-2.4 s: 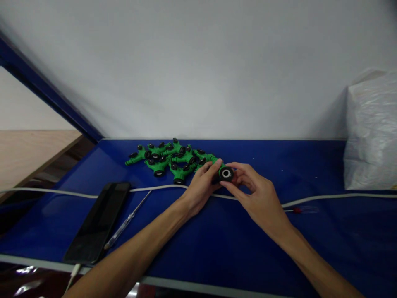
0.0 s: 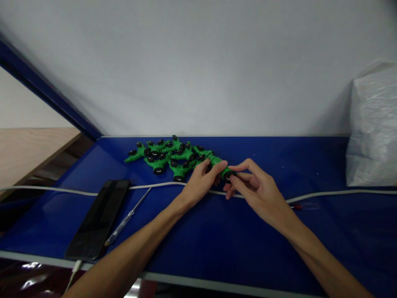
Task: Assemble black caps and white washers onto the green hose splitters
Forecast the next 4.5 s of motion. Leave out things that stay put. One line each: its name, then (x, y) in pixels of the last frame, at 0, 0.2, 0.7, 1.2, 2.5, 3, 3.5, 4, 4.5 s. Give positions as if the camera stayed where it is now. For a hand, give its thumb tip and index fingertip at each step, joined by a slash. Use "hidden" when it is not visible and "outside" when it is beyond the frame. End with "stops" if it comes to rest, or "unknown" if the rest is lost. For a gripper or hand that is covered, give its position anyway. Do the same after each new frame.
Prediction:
green hose splitter with black cap and white washer: (222, 170) (222, 169) (222, 170) (224, 170) (220, 173) (221, 172) (227, 160) (223, 161) (222, 163)
left hand: (228, 161)/(221, 173) (228, 161)/(221, 173) (229, 161)/(220, 174) (226, 159)/(224, 172) (226, 160)/(222, 169) (226, 160)/(224, 164) (231, 166)/(229, 155) (229, 160)/(223, 163) (230, 161)/(218, 168)
right hand: (228, 175)/(232, 175) (227, 177)/(232, 176) (227, 177)/(232, 177) (225, 180)/(228, 170) (228, 175)/(225, 170) (230, 173)/(228, 167) (233, 168)/(235, 163) (228, 174)/(233, 167) (228, 175)/(232, 168)

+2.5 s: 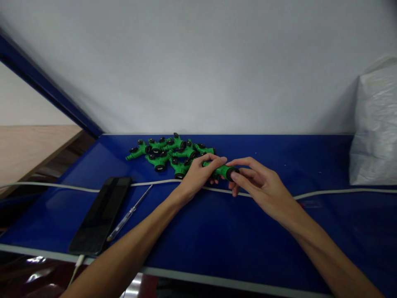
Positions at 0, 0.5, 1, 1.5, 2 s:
green hose splitter with black cap and white washer: (221, 171) (223, 169) (229, 158) (225, 159) (224, 161)
left hand: (228, 158)/(223, 167) (228, 157)/(226, 162) (233, 163)/(231, 153) (231, 158)/(224, 161) (232, 158)/(219, 166)
right hand: (230, 173)/(227, 168) (231, 171)/(229, 165) (235, 166)/(237, 161) (230, 172)/(234, 165) (230, 173)/(233, 165)

